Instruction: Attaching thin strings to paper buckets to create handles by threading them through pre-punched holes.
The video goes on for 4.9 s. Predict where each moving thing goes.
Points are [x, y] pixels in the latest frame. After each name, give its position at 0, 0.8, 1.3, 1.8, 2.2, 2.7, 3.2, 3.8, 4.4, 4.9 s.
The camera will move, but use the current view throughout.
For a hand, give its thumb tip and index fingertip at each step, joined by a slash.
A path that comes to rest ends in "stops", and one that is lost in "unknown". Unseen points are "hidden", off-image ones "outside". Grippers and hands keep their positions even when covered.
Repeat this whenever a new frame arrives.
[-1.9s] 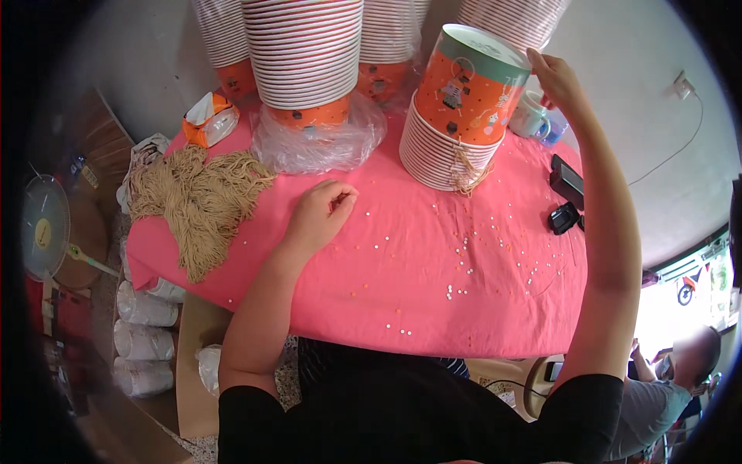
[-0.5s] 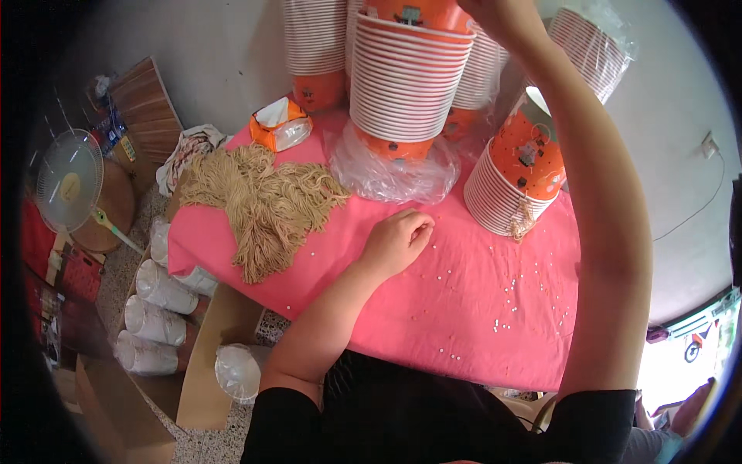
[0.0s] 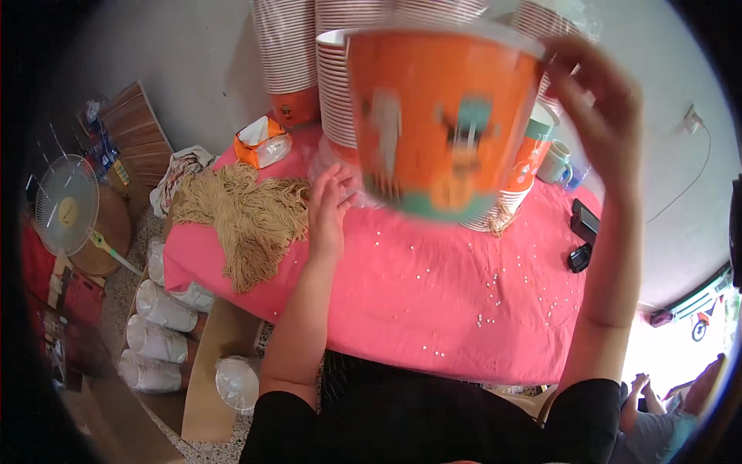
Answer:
orange paper bucket: [441, 122] [427, 227] [422, 240] [425, 217] [412, 219] [419, 222] [421, 216] [420, 205] stops
left hand: [332, 184]/[342, 165] [388, 250]/[374, 181] [358, 248]/[366, 191] [415, 274]/[381, 184] [411, 258]/[379, 198] [403, 245]/[378, 187] [407, 248]/[369, 183] [407, 257]/[361, 180] unknown
right hand: [544, 70]/[536, 45] [483, 257]/[475, 249] [500, 276]/[491, 278] [458, 272]/[440, 218] [459, 234]/[436, 206] [461, 241]/[443, 223] [459, 242]/[447, 229] [448, 251]/[451, 237] [446, 241]/[447, 228] [443, 242]/[450, 230]

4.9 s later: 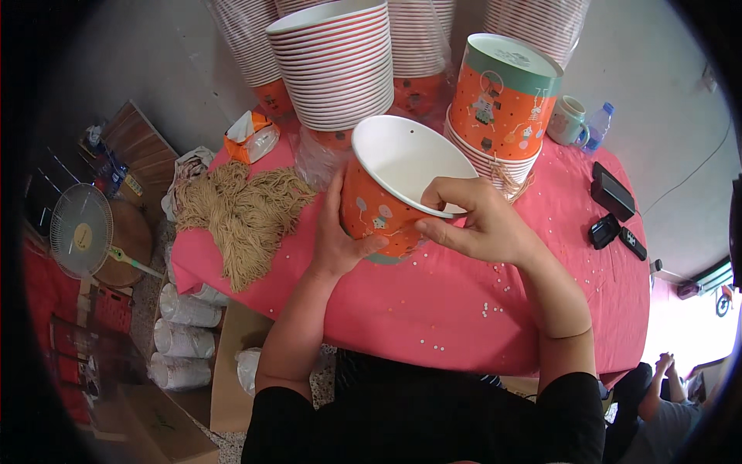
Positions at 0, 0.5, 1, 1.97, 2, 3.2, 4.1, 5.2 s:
orange paper bucket: [403, 190] [407, 194] [405, 193] [426, 218] [426, 219] [428, 222] [428, 222] [426, 214]
thin tan string: hidden hidden hidden hidden hidden [299, 235] [336, 283] [307, 263]
left hand: [389, 241]/[349, 163] [388, 239]/[352, 166] [390, 240]/[351, 165] [324, 205]/[323, 201] [307, 203]/[305, 200] [351, 256]/[350, 250] [410, 313]/[412, 304] [381, 249]/[373, 247]
right hand: [425, 229]/[432, 214] [446, 223]/[435, 214] [426, 235]/[427, 212] [432, 272]/[433, 259] [431, 272]/[430, 258] [434, 286]/[432, 253] [431, 320]/[435, 306] [414, 241]/[408, 231]

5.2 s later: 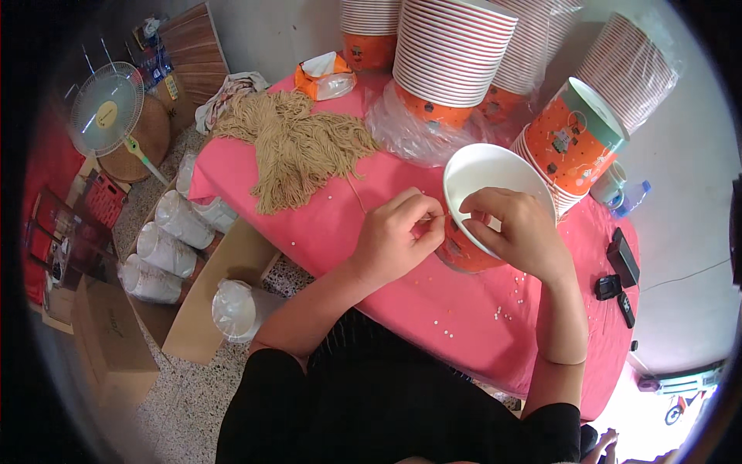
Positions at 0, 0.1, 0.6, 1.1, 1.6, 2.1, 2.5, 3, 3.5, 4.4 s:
thin tan string: [362, 206] [364, 208] [479, 203] [504, 214] [483, 239] [491, 232] [517, 267] [490, 271] [489, 258] [480, 269]
left hand: [439, 220]/[434, 215] [439, 219]/[437, 213] [422, 231]/[425, 213] [366, 235]/[392, 237] [417, 216]/[421, 204] [470, 209]/[469, 204] [479, 232]/[475, 230] [462, 204]/[465, 207] [462, 231]/[462, 228] [460, 240]/[460, 233]
right hand: [475, 222]/[472, 212] [470, 219]/[468, 211] [550, 196]/[553, 183] [645, 201]/[645, 199] [522, 233]/[520, 212] [520, 228]/[524, 224] [511, 221]/[515, 211] [494, 234]/[505, 218] [505, 231]/[514, 223] [480, 235]/[488, 231]

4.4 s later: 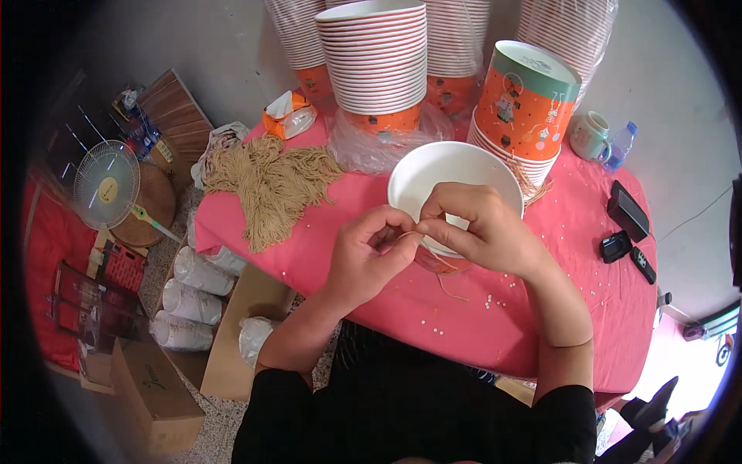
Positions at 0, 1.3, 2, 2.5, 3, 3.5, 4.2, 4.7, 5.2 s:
thin tan string: [438, 262] [445, 263] [453, 262] [448, 258] [453, 258] [451, 258] [458, 255] [460, 255] [447, 253]
left hand: [415, 238]/[413, 232] [397, 224]/[404, 221] [406, 229]/[410, 219] [409, 227]/[412, 213] [412, 226]/[411, 216] [412, 227]/[411, 220] [416, 222]/[416, 212] stops
right hand: [426, 230]/[434, 224] [426, 235]/[425, 226] [430, 230]/[434, 221] [435, 226]/[438, 217] [440, 224]/[443, 217] [439, 229]/[439, 220] [446, 216]/[448, 207] [447, 219]/[451, 210] [437, 227]/[443, 216]

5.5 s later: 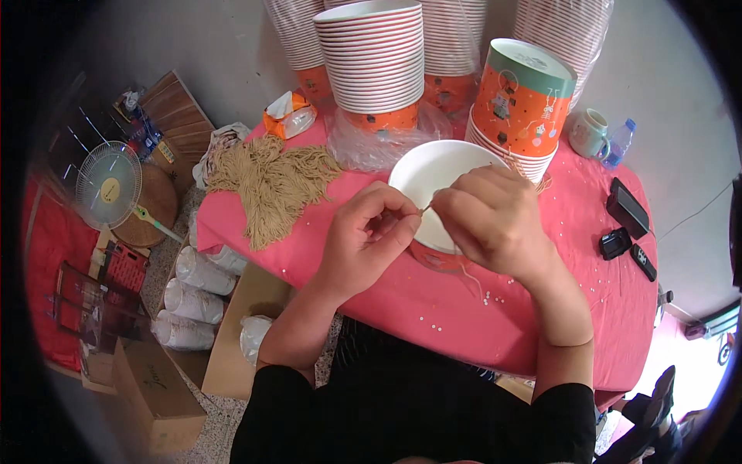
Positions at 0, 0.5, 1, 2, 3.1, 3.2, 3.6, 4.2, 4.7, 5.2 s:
thin tan string: [457, 258] [477, 179] [470, 179] [468, 173] [452, 167] [452, 166] [467, 171] [465, 171] [468, 170] [448, 221]
left hand: [414, 221]/[410, 217] [409, 232]/[406, 229] [403, 231]/[408, 225] [392, 228]/[393, 213] [447, 230]/[458, 204] [450, 236]/[462, 205] [409, 237]/[418, 234] [385, 223]/[385, 215] [394, 212]/[388, 205] [413, 229]/[412, 220]
right hand: [446, 217]/[450, 206] [512, 163]/[519, 160] [506, 156]/[514, 153] [506, 154]/[514, 150] [482, 189]/[466, 171] [483, 184]/[468, 166] [518, 130]/[507, 120] [521, 135]/[515, 125] [527, 137]/[524, 122] [471, 211]/[463, 178]

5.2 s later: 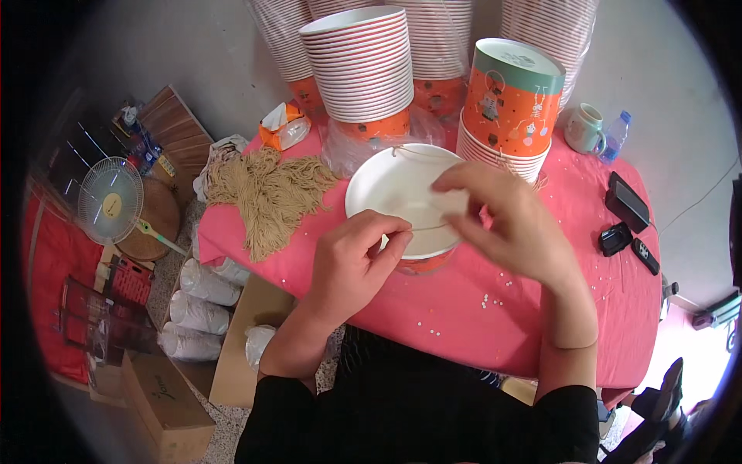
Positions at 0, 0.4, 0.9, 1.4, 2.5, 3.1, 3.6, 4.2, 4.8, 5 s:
orange paper bucket: [412, 208] [412, 208] [412, 208] [416, 204] [453, 173] [441, 195] [444, 190] [437, 196] stops
thin tan string: [441, 226] [422, 228] [428, 156] [435, 158] [526, 156] [479, 170] [464, 166] [429, 217] [458, 164] [457, 164]
left hand: [406, 236]/[404, 227] [407, 238]/[403, 229] [409, 238]/[404, 230] [409, 263]/[406, 244] [391, 260]/[406, 245] [398, 229]/[398, 211] [412, 246]/[406, 238] [358, 209]/[352, 196] [412, 220]/[413, 209] [422, 228]/[421, 217]
right hand: [462, 216]/[452, 183] [431, 240]/[425, 224] [428, 239]/[431, 228] [444, 234]/[447, 224] [451, 248]/[453, 241] [448, 260]/[436, 242] [433, 251]/[427, 236] [454, 208]/[445, 199] [436, 217]/[432, 211] [430, 218]/[426, 210]

